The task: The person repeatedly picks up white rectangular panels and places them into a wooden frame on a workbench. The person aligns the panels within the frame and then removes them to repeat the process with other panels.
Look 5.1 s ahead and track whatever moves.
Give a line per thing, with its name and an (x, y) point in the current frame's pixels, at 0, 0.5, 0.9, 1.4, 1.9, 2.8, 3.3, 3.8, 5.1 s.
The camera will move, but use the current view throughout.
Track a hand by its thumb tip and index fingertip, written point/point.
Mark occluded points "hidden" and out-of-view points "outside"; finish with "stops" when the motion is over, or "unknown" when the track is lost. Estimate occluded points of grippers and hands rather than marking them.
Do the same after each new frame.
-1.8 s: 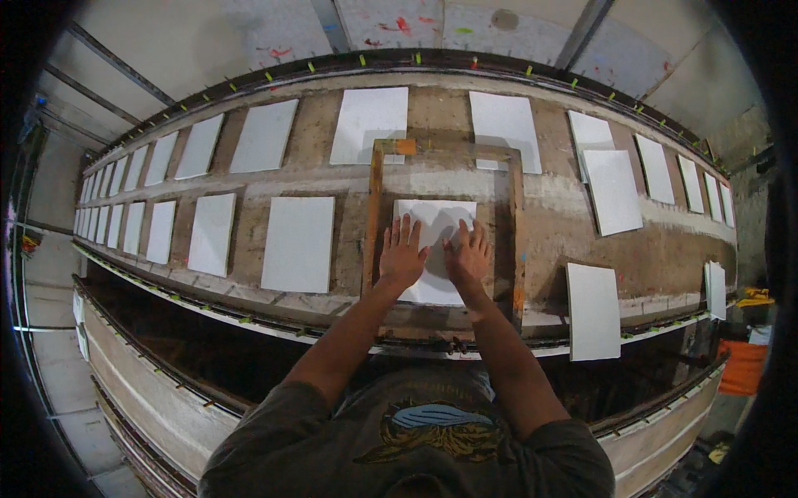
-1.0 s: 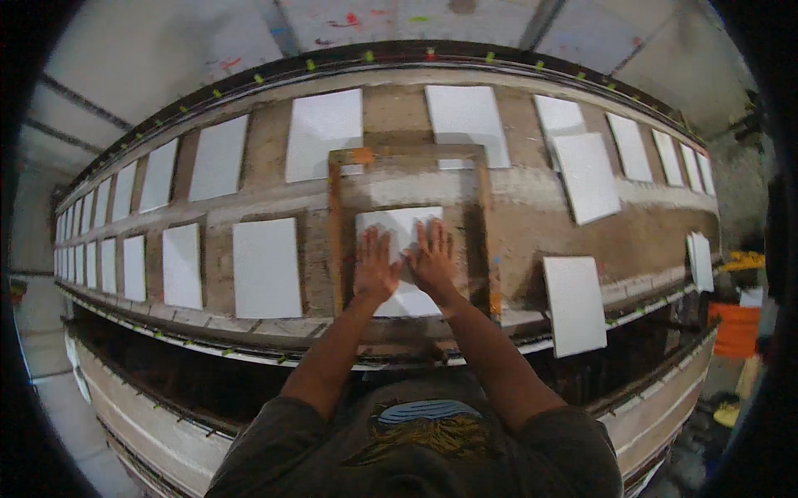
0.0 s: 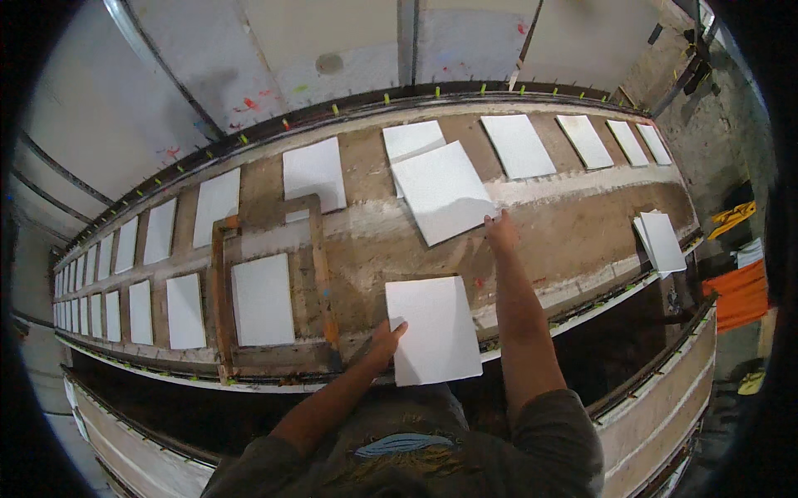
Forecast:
wooden frame: (272, 290) (272, 290) (272, 290) (272, 290) (272, 290) (286, 286) (287, 265) (376, 254) (394, 267)
white rectangular panel: (433, 330) (449, 294) (449, 291) (447, 261) (390, 251) (324, 292) (345, 267) (449, 246) (465, 255)
white rectangular panel: (444, 192) (465, 163) (472, 114) (469, 120) stops
left hand: (407, 322)/(405, 320) (417, 294)/(415, 294) (418, 292)/(414, 293) (421, 267)/(415, 269) (286, 295)/(283, 296) (230, 309)/(231, 309) (224, 299)/(228, 300) (311, 289)/(314, 289) (321, 297)/(319, 296)
right hand: (486, 218)/(502, 211) (503, 190)/(504, 195) (495, 152)/(487, 151) (475, 264)/(474, 259) (419, 270)/(419, 265) (346, 303)/(353, 294) (371, 279)/(379, 268) (473, 259)/(476, 252) (495, 268)/(488, 266)

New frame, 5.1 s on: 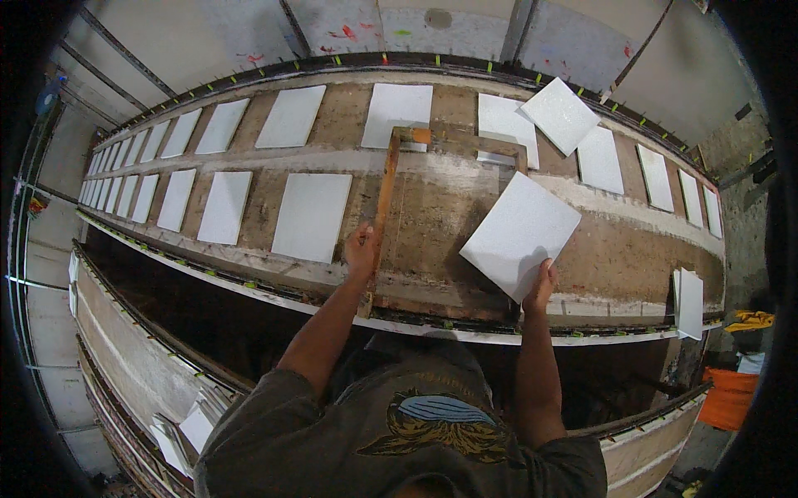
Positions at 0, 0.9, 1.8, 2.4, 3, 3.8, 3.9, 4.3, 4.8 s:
white rectangular panel: (521, 237) (444, 227) stops
left hand: (371, 228)/(368, 227) (418, 252)/(406, 225) (409, 248)/(398, 224) (409, 250)/(398, 229) (440, 225)/(431, 202) (435, 229)/(426, 205) (437, 229)/(427, 204) (389, 238)/(368, 225) (387, 227)/(369, 216)
right hand: (543, 260)/(536, 256) (472, 234)/(484, 221) (470, 237)/(483, 223) (468, 240)/(484, 225) (450, 221)/(464, 198) (443, 233)/(457, 213) (446, 235)/(461, 212) (511, 265)/(528, 255) (520, 256)/(531, 248)

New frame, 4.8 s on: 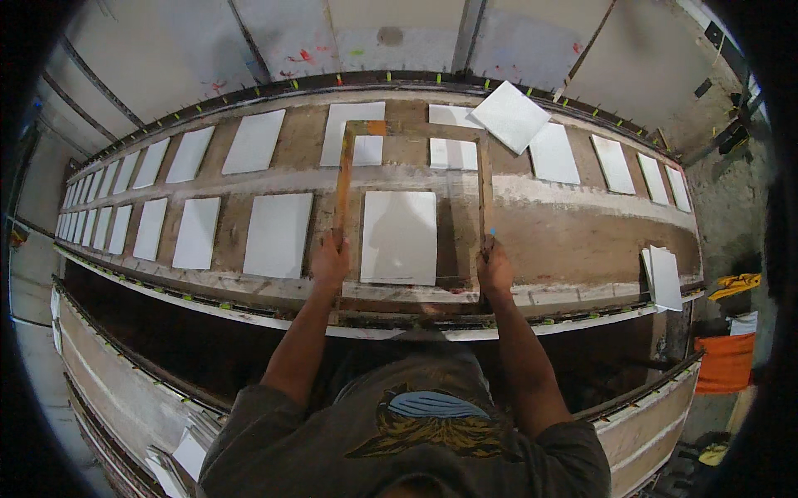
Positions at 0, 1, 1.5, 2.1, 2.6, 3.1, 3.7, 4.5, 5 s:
wooden frame: (411, 217) (506, 229) (516, 233) (514, 237) (517, 234) stops
white rectangular panel: (511, 117) (511, 117) (511, 117) (511, 117) (511, 117) (505, 118) (512, 97) (539, 80) (523, 215)
left hand: (348, 240)/(330, 232) (457, 252)/(437, 244) (467, 256)/(448, 248) (464, 259)/(443, 250) (467, 225)/(445, 210) (479, 230)/(455, 211) (477, 229)/(454, 210) (481, 225)/(460, 207) (481, 238)/(473, 237)
right hand: (480, 254)/(490, 244) (559, 260)/(567, 250) (566, 265)/(574, 255) (562, 267)/(572, 255) (532, 198)/(539, 190) (512, 148)/(519, 152) (516, 105)/(520, 108) (541, 123)/(544, 120) (554, 242)/(551, 232)

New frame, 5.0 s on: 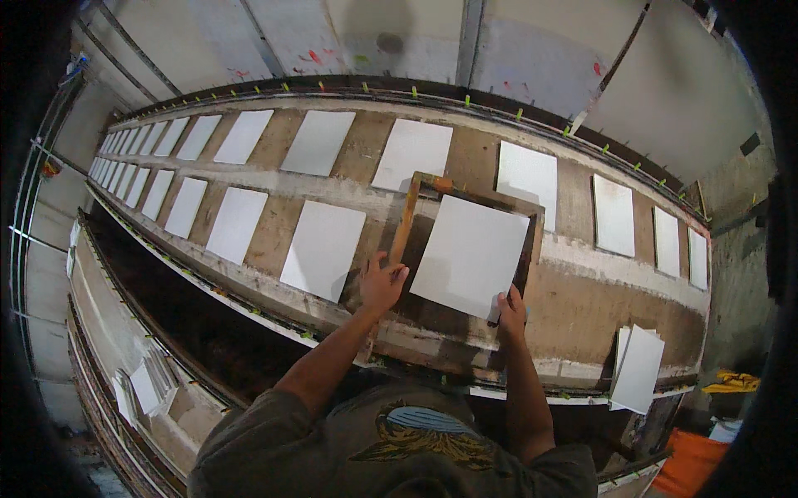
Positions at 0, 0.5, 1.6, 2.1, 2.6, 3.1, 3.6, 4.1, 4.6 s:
wooden frame: (459, 273) (459, 273) (459, 273) (459, 273) (459, 273) (459, 273) (460, 277) (460, 274) (527, 261)
white rectangular panel: (470, 255) (455, 276) (450, 280) stops
left hand: (405, 270)/(400, 267) (405, 298)/(401, 293) (406, 306)/(400, 299) (411, 306)/(401, 281) (411, 306)/(420, 254) (411, 308)/(418, 255) (390, 285)/(373, 267) (389, 277)/(377, 262) (446, 268)/(440, 251)
right hand: (501, 294)/(505, 281) (488, 305)/(488, 294) (480, 310)/(488, 297) (482, 306)/(498, 292) (470, 281)/(489, 260) (466, 280)/(488, 257) (512, 324)/(534, 315) (512, 328)/(525, 322) (575, 321)/(586, 312)

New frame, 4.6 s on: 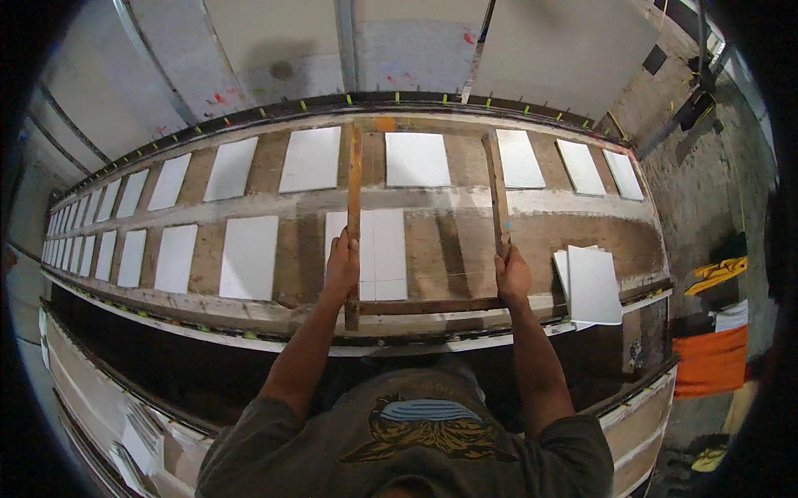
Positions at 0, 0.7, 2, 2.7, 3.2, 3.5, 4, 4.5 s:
wooden frame: (426, 214) (480, 246) (492, 242) stops
white rectangular panel: (595, 285) (595, 285) (589, 282) (603, 243) (592, 160) (575, 139) (581, 139) (553, 195)
stack of white panels: (590, 286) (590, 286) (587, 285) (596, 246) (589, 161) (569, 139) (572, 137) (577, 138)
left hand: (354, 241)/(346, 229) (416, 267)/(405, 257) (502, 276)/(489, 270) (570, 256)/(556, 253) (563, 244)/(558, 250) (560, 244)/(556, 252) (558, 236)/(554, 242) (514, 208)/(504, 214)
right hand: (498, 257)/(508, 246) (533, 276)/(541, 267) (594, 268)/(606, 266) (612, 250)/(612, 243) (595, 171)/(604, 179) (578, 150)/(589, 152) (589, 148)/(596, 152) (564, 201)/(565, 196)

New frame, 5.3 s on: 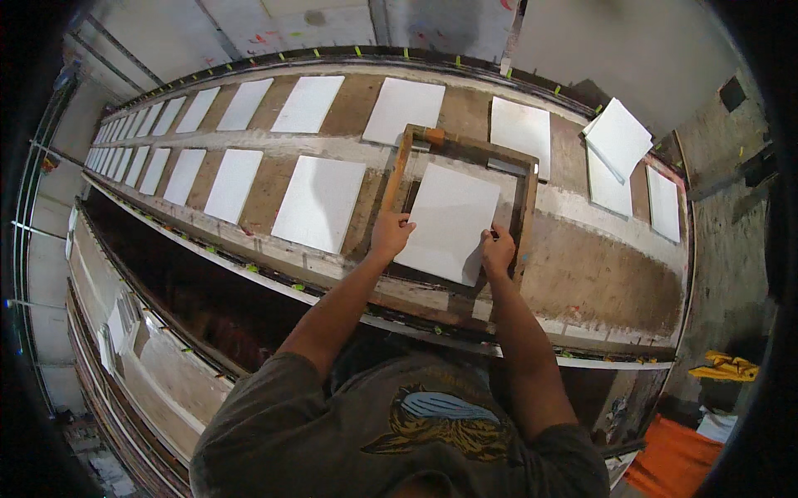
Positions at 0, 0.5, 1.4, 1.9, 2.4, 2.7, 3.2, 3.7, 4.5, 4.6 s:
wooden frame: (459, 224) (459, 224) (459, 224) (459, 224) (459, 224) (459, 224) (459, 224) (456, 225) (472, 210) (480, 207)
left hand: (414, 225)/(409, 217) (410, 234)/(401, 232) (409, 243)/(401, 234) (410, 243)/(401, 237) (418, 244)/(408, 225) (442, 230)/(433, 202) (440, 237)/(433, 212) (402, 227)/(387, 201) (384, 203)/(382, 192) (391, 201)/(388, 190)
right hand: (486, 232)/(492, 223) (478, 236)/(487, 229) (478, 238)/(482, 232) (478, 239)/(483, 231) (476, 239)/(486, 230) (459, 224)/(474, 205) (449, 234)/(469, 211) (500, 245)/(524, 230) (537, 249)/(550, 246) (543, 248)/(557, 245)

